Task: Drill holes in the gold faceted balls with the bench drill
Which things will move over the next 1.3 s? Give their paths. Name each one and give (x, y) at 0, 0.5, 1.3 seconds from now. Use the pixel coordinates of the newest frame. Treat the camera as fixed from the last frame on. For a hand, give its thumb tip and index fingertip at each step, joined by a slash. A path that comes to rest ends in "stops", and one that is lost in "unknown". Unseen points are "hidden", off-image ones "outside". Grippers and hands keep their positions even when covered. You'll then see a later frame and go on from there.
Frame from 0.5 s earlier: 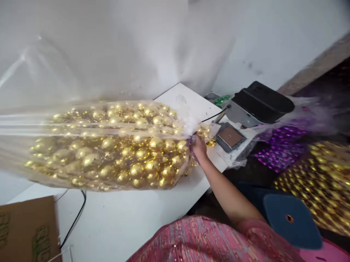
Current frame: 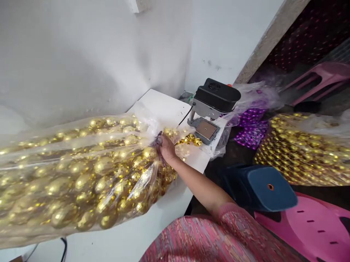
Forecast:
tied clear plastic bag of gold balls: (87, 175) (117, 169) (117, 169)
right hand: (153, 140)/(153, 136) (203, 140)/(204, 135) (199, 139)/(196, 133)

